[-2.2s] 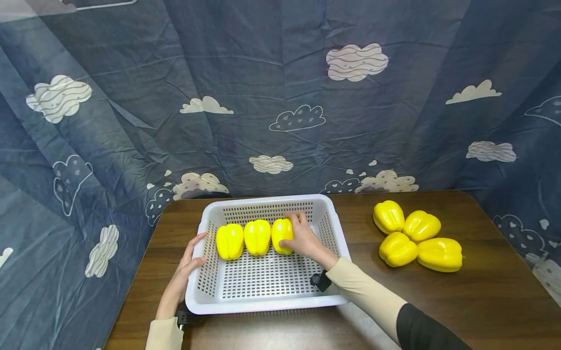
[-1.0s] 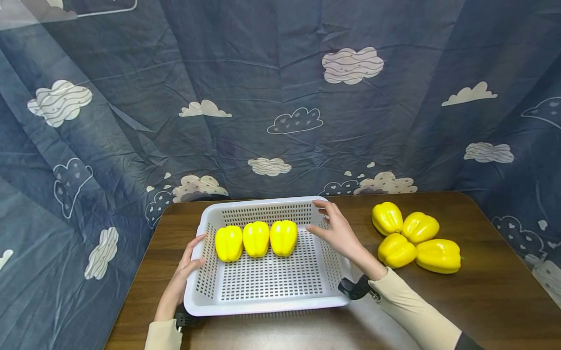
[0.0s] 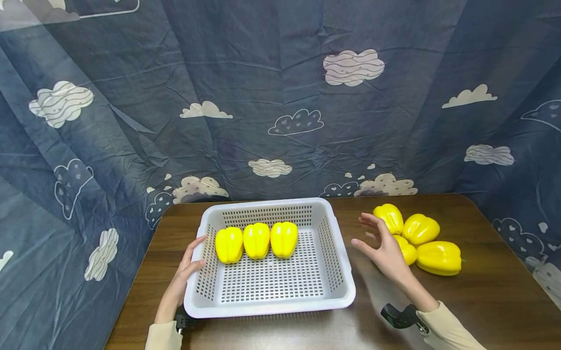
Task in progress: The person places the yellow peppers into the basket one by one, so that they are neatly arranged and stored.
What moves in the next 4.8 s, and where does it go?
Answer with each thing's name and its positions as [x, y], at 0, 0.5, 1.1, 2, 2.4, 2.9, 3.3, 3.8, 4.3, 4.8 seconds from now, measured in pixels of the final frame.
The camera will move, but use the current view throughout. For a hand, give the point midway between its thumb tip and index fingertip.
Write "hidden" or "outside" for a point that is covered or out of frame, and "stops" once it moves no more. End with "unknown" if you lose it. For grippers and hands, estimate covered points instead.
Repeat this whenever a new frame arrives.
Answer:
yellow bell pepper: [404, 251] [404, 251] [404, 251] [395, 251] [392, 253] [392, 252] [387, 246] [378, 233] [360, 227] [335, 228]
right hand: [364, 226] [383, 232] [396, 240] [399, 247] [393, 249] [394, 249] [392, 244] [382, 230] [366, 224] [342, 225]

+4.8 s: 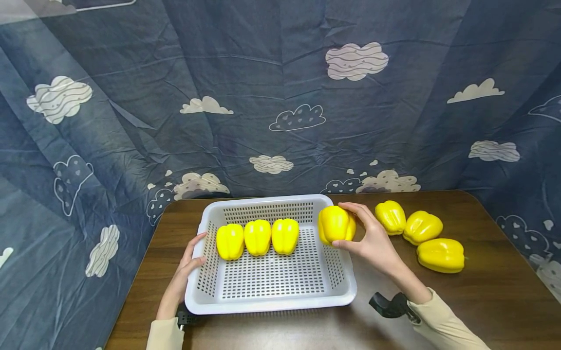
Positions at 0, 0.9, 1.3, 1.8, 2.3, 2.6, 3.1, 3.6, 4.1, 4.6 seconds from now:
yellow bell pepper: [337, 227] [282, 241] [261, 255] [243, 265] [232, 277] [228, 280] [225, 281] stops
right hand: [344, 223] [288, 239] [267, 251] [249, 261] [237, 272] [234, 275] [231, 275] [235, 274] [249, 264] [278, 247]

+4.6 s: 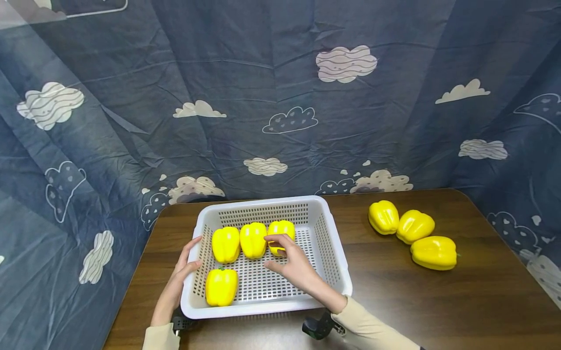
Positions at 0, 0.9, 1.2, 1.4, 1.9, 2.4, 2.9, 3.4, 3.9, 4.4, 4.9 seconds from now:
right hand: [273, 249] [326, 227] [341, 222] [349, 220] [371, 216] [386, 211] [390, 211] [391, 211] [389, 213] [387, 217] [385, 216]

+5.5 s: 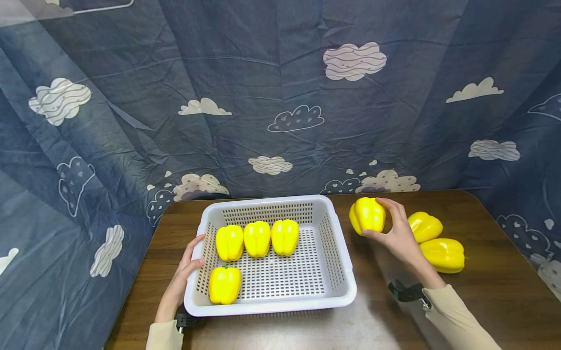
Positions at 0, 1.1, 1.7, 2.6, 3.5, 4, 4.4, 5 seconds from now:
yellow bell pepper: [367, 217] [321, 235] [296, 249] [262, 272] [256, 280] stops
right hand: [377, 215] [330, 232] [304, 246] [269, 269] [263, 275] [271, 266] [303, 249] [357, 230]

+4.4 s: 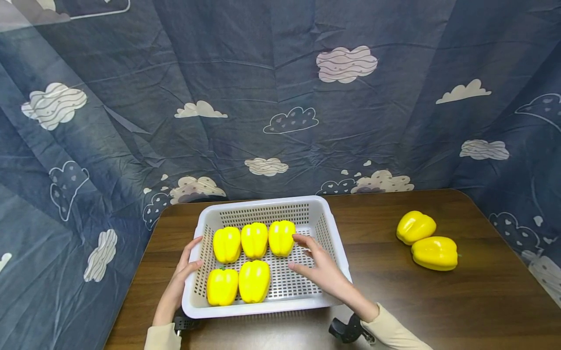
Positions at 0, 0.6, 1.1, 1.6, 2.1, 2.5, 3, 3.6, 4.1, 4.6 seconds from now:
yellow bell pepper: [416, 227] [416, 227] [416, 227] [416, 227] [414, 226] [413, 226] [404, 229] [395, 231] [389, 228] [378, 224]
right hand: [299, 249] [352, 229] [382, 227] [411, 225] [422, 223] [424, 223] [413, 226] [403, 230] [397, 226] [386, 222]

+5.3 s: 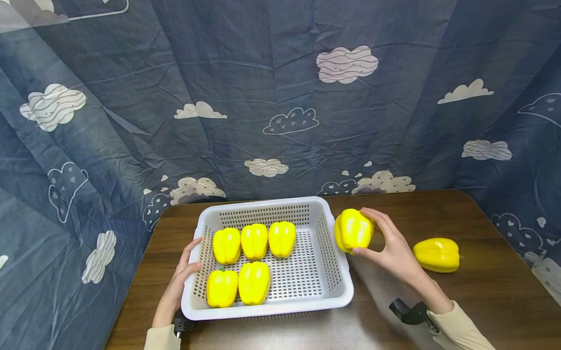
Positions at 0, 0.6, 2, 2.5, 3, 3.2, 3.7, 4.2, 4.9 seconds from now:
yellow bell pepper: [353, 230] [323, 247] [288, 277] stops
right hand: [363, 229] [333, 246] [295, 275] [298, 270] [315, 258] [330, 252] [363, 242] [393, 242] [425, 243]

